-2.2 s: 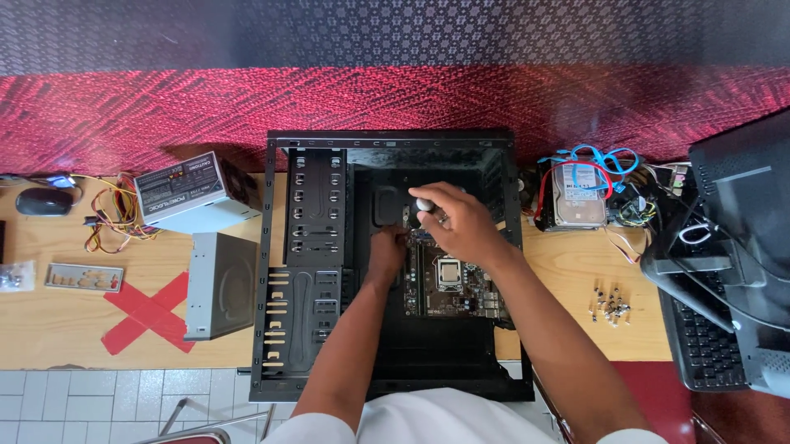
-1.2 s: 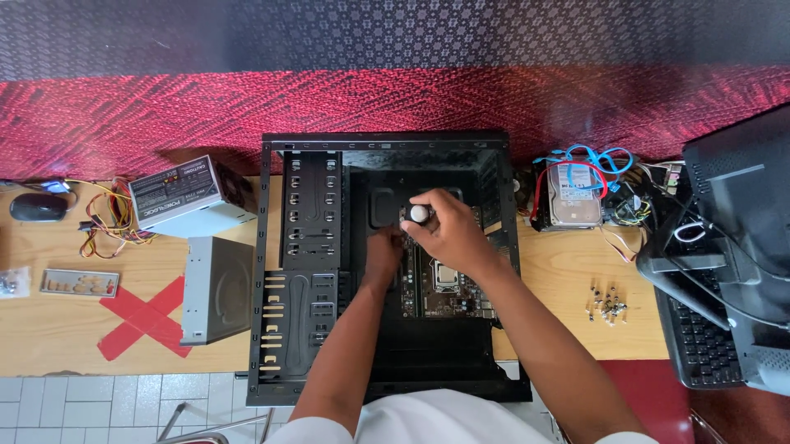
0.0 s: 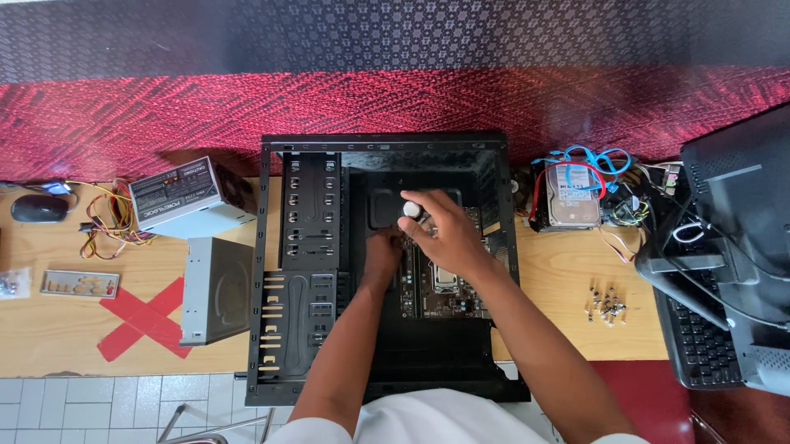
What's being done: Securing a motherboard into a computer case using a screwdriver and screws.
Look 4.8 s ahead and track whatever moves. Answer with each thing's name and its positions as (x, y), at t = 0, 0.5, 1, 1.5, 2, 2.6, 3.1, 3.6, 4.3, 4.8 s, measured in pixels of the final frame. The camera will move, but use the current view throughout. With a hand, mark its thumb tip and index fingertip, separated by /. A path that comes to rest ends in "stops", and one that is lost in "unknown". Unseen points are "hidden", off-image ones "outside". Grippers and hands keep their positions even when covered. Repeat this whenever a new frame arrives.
green-handled screwdriver: (411, 213) (415, 226) (479, 283) (447, 391) (637, 296) (597, 292) (510, 333) (483, 322) (456, 354) (460, 352)
small metal screw: hidden hidden hidden hidden hidden hidden hidden (443, 334) (405, 302) (412, 311)
left hand: (398, 235)/(401, 232) (406, 236)/(403, 228) (411, 251)/(413, 248) (365, 354)/(370, 358) (359, 321)/(361, 317) (357, 313)/(358, 307) (426, 323)/(434, 313) (439, 332)/(436, 324) (406, 311)/(413, 298) (419, 327)/(413, 308)
right hand: (404, 220)/(405, 193) (401, 236)/(425, 222) (517, 312)/(510, 286) (467, 422)/(459, 392) (624, 311)/(635, 320) (597, 309)/(603, 313) (508, 354)/(507, 351) (448, 347)/(448, 344) (445, 379)/(443, 358) (453, 369)/(455, 347)

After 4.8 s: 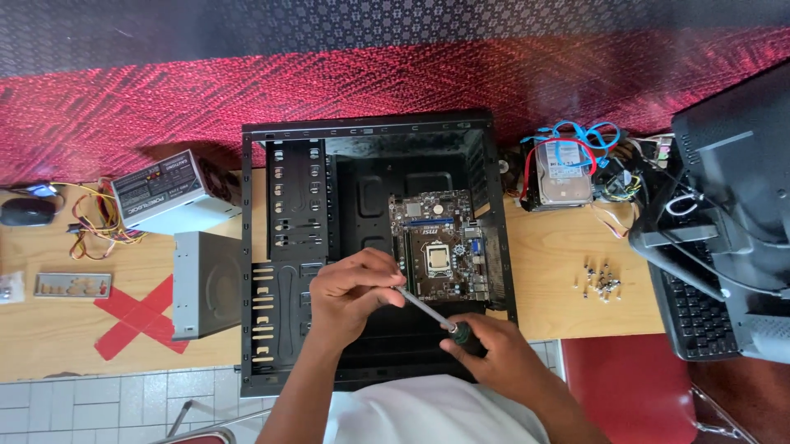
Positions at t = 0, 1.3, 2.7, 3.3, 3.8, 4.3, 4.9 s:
green-handled screwdriver: (452, 328) (477, 350) (484, 357) (538, 300) (561, 302) (568, 300) (474, 320)
small metal screw: (397, 286) (405, 327) (415, 299) (437, 316) hidden hidden (390, 278)
left hand: (405, 302)/(398, 283) (396, 338)/(405, 330) (400, 305)/(417, 298) (420, 274)/(428, 269) (444, 328)/(444, 329) (443, 325)/(440, 331) (384, 297)/(386, 289)
right hand: (445, 345)/(447, 324) (485, 376)/(473, 350) (532, 378)/(503, 342) (571, 341)/(558, 310) (593, 349)/(589, 320) (586, 351)/(581, 305) (496, 347)/(484, 314)

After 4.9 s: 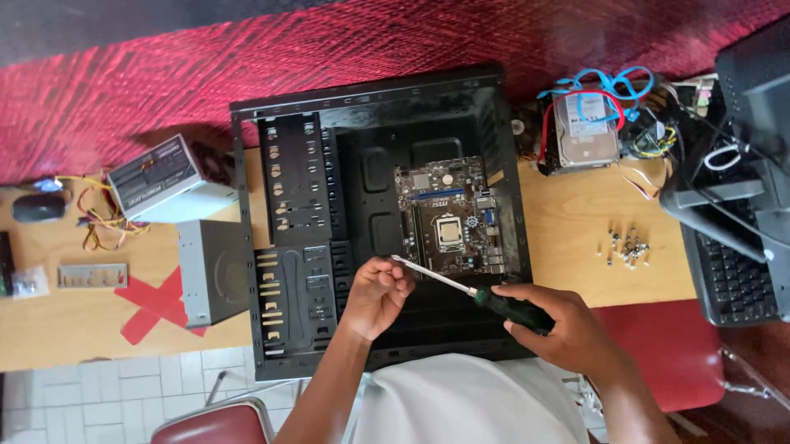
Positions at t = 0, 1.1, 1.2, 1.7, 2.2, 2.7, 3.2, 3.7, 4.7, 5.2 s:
green-handled screwdriver: (484, 297) (477, 306) (477, 306) (455, 279) (465, 231) (471, 220) (479, 209) (480, 208) (477, 207) (505, 236)
small metal screw: (393, 258) (384, 266) (388, 262) (397, 205) hidden hidden hidden hidden hidden hidden
left hand: (387, 278)/(389, 269) (383, 267)/(384, 263) (385, 265)/(389, 257) (393, 205)/(396, 188) (464, 158)/(466, 156) (472, 163)/(473, 174) (489, 154)/(475, 158) (479, 158)/(482, 170) (468, 165)/(479, 165) (464, 176)/(456, 183)
right hand: (508, 325)/(495, 290) (504, 337)/(485, 300) (511, 337)/(492, 304) (481, 349)/(482, 303) (439, 285)/(456, 250) (439, 268)/(452, 242) (448, 252)/(456, 229) (455, 252)/(457, 230) (455, 249)/(460, 229) (509, 276)/(511, 252)

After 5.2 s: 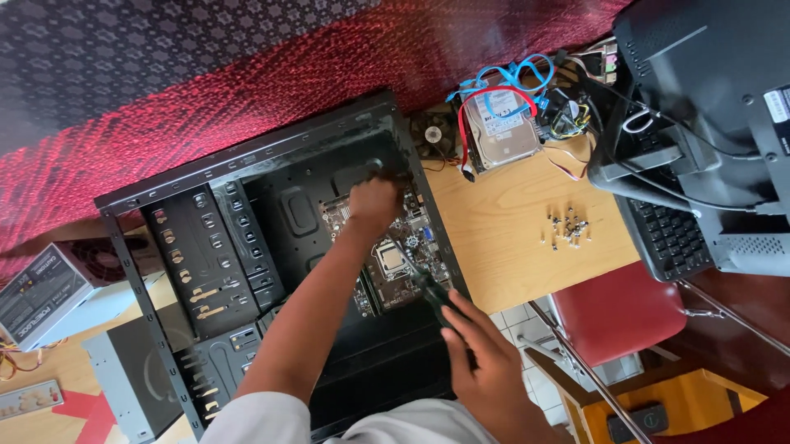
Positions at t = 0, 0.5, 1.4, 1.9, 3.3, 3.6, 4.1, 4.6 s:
green-handled screwdriver: (432, 290) (470, 282) (443, 330) (448, 322) (406, 282) (398, 282) (401, 284) (404, 287)
small metal screw: hidden hidden (324, 289) (332, 288) (361, 194) (351, 192) (344, 191) (339, 196)
left hand: (393, 200)/(388, 208) (371, 203)/(371, 210) (324, 294)/(324, 282) (337, 289)/(333, 283) (355, 189)/(364, 185) (344, 190)/(348, 182) (337, 191)/(342, 184) (335, 199)/(339, 190)
right hand: (444, 335)/(443, 307) (536, 335)/(522, 321) (546, 372)/(527, 354) (546, 349)/(522, 333) (423, 358)/(437, 299) (419, 357)/(430, 302) (427, 367)/(437, 308) (432, 370)/(442, 312)

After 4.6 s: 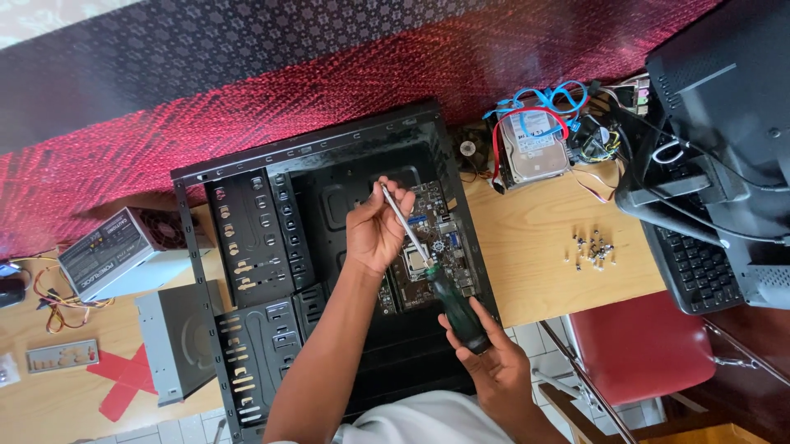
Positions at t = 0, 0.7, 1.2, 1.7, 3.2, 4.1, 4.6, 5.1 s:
green-handled screwdriver: (437, 274) (437, 285) (426, 277) (433, 261) (438, 244) (439, 245) (465, 261) (491, 258)
small metal screw: (384, 187) (380, 201) (422, 195) hidden hidden hidden hidden hidden
left hand: (380, 190)/(385, 182) (375, 201)/(388, 198) (418, 190)/(426, 191) (427, 192)/(436, 196) (446, 193)/(442, 204) (426, 204)/(423, 203) (428, 204)/(436, 187) (432, 180)/(434, 178)
right hand: (458, 351)/(471, 302) (476, 363)/(470, 312) (411, 354)/(439, 291) (415, 316)/(439, 268) (425, 287)/(438, 248) (431, 284)/(445, 249) (463, 307)/(484, 272) (542, 331)/(548, 286)

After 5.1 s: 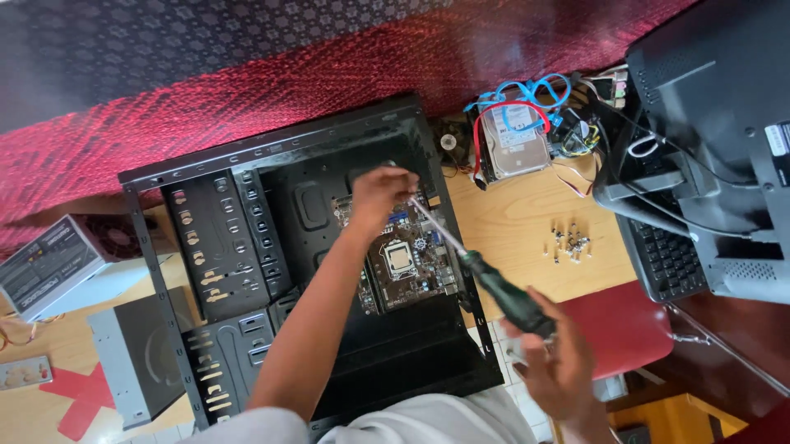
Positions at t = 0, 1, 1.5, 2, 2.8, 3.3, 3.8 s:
green-handled screwdriver: (476, 265) (485, 292) (484, 287) (443, 277) (424, 265) (422, 245) (425, 237)
small metal screw: hidden (389, 223) (389, 227) (394, 188) hidden hidden hidden
left hand: (412, 178)/(415, 176) (381, 228)/(376, 195) (383, 231)/(379, 203) (389, 189)/(386, 179) (398, 191)/(403, 176) (415, 179)/(418, 173) (420, 174)/(424, 175)
right hand: (529, 341)/(533, 292) (571, 377)/(554, 317) (576, 361)/(550, 307) (467, 360)/(479, 316) (418, 331)/(431, 294) (411, 294)/(420, 255) (417, 284)/(426, 247)

